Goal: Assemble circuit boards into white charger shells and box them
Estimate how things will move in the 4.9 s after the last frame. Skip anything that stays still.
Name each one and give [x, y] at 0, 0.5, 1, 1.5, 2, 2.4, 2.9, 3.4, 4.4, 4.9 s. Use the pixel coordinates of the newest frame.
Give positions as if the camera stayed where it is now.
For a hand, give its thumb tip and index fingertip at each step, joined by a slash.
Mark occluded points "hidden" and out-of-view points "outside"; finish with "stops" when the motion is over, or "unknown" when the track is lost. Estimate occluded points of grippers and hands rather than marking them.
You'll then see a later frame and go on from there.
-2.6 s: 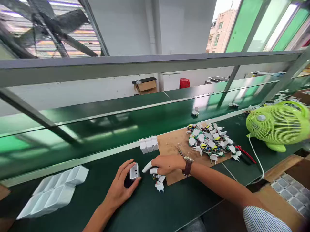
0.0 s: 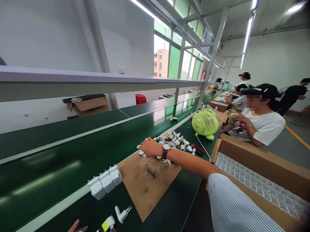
circuit board with white plug cap: [114, 220] [114, 220] [110, 225] [106, 221] [104, 226] [105, 223] [107, 214] [107, 212] [103, 223] [103, 222]
circuit board with white plug cap: [142, 152] [150, 154] stops
right hand: [145, 153]/[142, 152] [132, 217]/[120, 198] [118, 227]/[98, 221] [115, 220]/[99, 208] [114, 224]/[94, 216] [114, 224]/[98, 209] [116, 214]/[102, 200] [116, 211]/[103, 197] [116, 220]/[95, 214] [116, 218]/[95, 210]

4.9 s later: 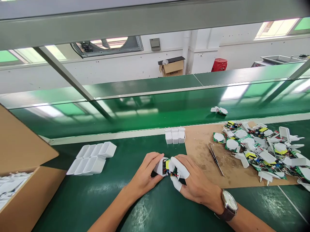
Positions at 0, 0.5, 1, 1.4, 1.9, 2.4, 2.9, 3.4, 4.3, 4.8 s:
white charger shell: [160, 166] [160, 166] [161, 167] [166, 165] [164, 166] [166, 166] [164, 163] [167, 168] [170, 166] [169, 168]
circuit board with white plug cap: [170, 168] [170, 166] [169, 166] [163, 166] [161, 161] [162, 165] [162, 160] [168, 158] [169, 164] [168, 165]
left hand: [162, 171]/[165, 155] [162, 171]/[164, 156] [163, 171]/[165, 157] [164, 173]/[165, 154] [157, 167]/[152, 145] [157, 169]/[148, 146] [155, 162]/[152, 146] [167, 178]/[157, 154] [166, 174]/[167, 167] [169, 172]/[172, 167]
right hand: [179, 175]/[169, 158] [178, 173]/[170, 157] [177, 174]/[169, 158] [178, 168]/[170, 161] [171, 171]/[163, 161] [170, 169]/[161, 165] [170, 169]/[163, 162] [170, 161]/[164, 161] [168, 175]/[169, 150] [169, 178]/[168, 151]

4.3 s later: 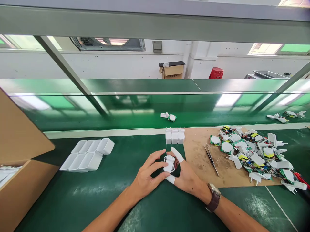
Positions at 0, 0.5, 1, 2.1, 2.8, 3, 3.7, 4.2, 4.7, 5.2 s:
white charger shell: [170, 165] [169, 167] [158, 148] [162, 138] stops
circuit board with white plug cap: [169, 162] [169, 163] [157, 143] hidden hidden hidden hidden hidden hidden hidden
circuit board with white plug cap: [169, 117] [169, 117] [169, 117] [153, 118] [176, 178] [175, 176] [174, 168] [170, 159] stops
white charger shell: [106, 146] [106, 146] [106, 146] [106, 146] [106, 146] [107, 146] [154, 152] [160, 160] stops
left hand: [167, 172]/[168, 165] [169, 170]/[173, 165] [161, 154]/[160, 148] [142, 112]/[142, 116] [123, 149]/[121, 143] [111, 145]/[111, 148] [156, 161]/[154, 147] [159, 165]/[159, 147] [159, 165]/[162, 149] [159, 166]/[162, 149]
right hand: [167, 174]/[169, 150] [168, 176]/[168, 150] [168, 177]/[168, 153] [172, 176]/[167, 158] [169, 175]/[168, 154] [171, 177]/[168, 157] [179, 173]/[170, 155] [178, 168]/[174, 154] stops

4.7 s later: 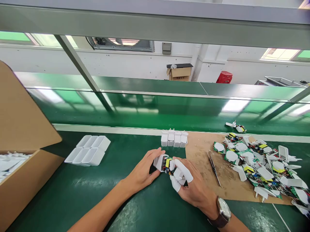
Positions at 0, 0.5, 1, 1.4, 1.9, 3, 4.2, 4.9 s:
circuit board with white plug cap: [170, 166] [170, 165] [171, 164] [170, 164] [161, 162] [162, 161] [160, 168] [166, 159]
white charger shell: [160, 162] [161, 164] [161, 164] [162, 164] [165, 166] [165, 166] [164, 167] [168, 170]
left hand: [158, 168]/[163, 152] [159, 168]/[163, 152] [160, 169]/[163, 152] [161, 170]/[164, 152] [160, 169]/[163, 150] [160, 172]/[155, 146] [162, 169]/[160, 151] [167, 181]/[162, 159]
right hand: [177, 174]/[173, 159] [177, 173]/[173, 158] [177, 173]/[173, 157] [176, 173]/[172, 157] [177, 171]/[170, 163] [171, 172]/[163, 166] [171, 173]/[164, 166] [172, 165]/[164, 169]

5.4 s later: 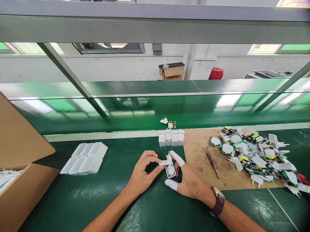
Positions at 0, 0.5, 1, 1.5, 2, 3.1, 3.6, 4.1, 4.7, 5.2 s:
white charger shell: [170, 169] [169, 171] [168, 168] [155, 137] stops
circuit board with white plug cap: [169, 123] [169, 123] [169, 123] [169, 123] [160, 127] [179, 203] [179, 189] [176, 164] [171, 162] [179, 161]
white charger shell: [93, 164] [93, 164] [93, 164] [93, 164] [93, 164] [85, 166] [153, 160] [155, 160] [156, 164] [158, 165]
left hand: [161, 166]/[160, 163] [170, 176]/[171, 171] [167, 175]/[170, 171] [158, 141]/[155, 138] [150, 128]/[151, 122] [93, 167]/[91, 170] [148, 160]/[153, 164] [157, 170]/[154, 148] [157, 169]/[158, 152] [158, 168]/[160, 153]
right hand: [169, 181]/[170, 153] [169, 183]/[167, 152] [167, 183]/[168, 154] [171, 180]/[167, 158] [171, 179]/[166, 161] [164, 183]/[163, 178] [176, 176]/[166, 159] [177, 169]/[174, 154] [176, 174]/[172, 156] [177, 177]/[171, 156]

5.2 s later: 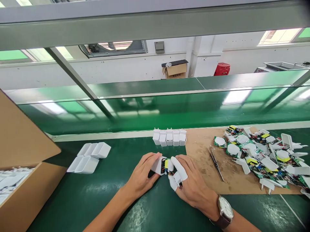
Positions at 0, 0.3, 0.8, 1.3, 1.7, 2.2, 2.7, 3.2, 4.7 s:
circuit board with white plug cap: [170, 167] [169, 166] [170, 166] [161, 173] [158, 164] [163, 165] [161, 171] [164, 171] [168, 175]
white charger shell: [158, 166] [159, 165] [160, 165] [169, 168] [165, 168] [166, 169] [164, 169] [170, 169] [170, 177]
left hand: [158, 169]/[160, 154] [159, 169]/[161, 154] [160, 170]/[160, 154] [164, 176]/[163, 153] [161, 174]/[153, 147] [161, 178]/[150, 149] [159, 172]/[163, 165] [160, 171]/[163, 166] [168, 188]/[171, 177]
right hand: [177, 179]/[170, 158] [178, 180]/[170, 158] [179, 179]/[172, 157] [169, 179]/[166, 163] [172, 174]/[165, 164] [175, 173]/[165, 168] [172, 173]/[163, 166] [173, 175]/[170, 165] [167, 187]/[168, 155]

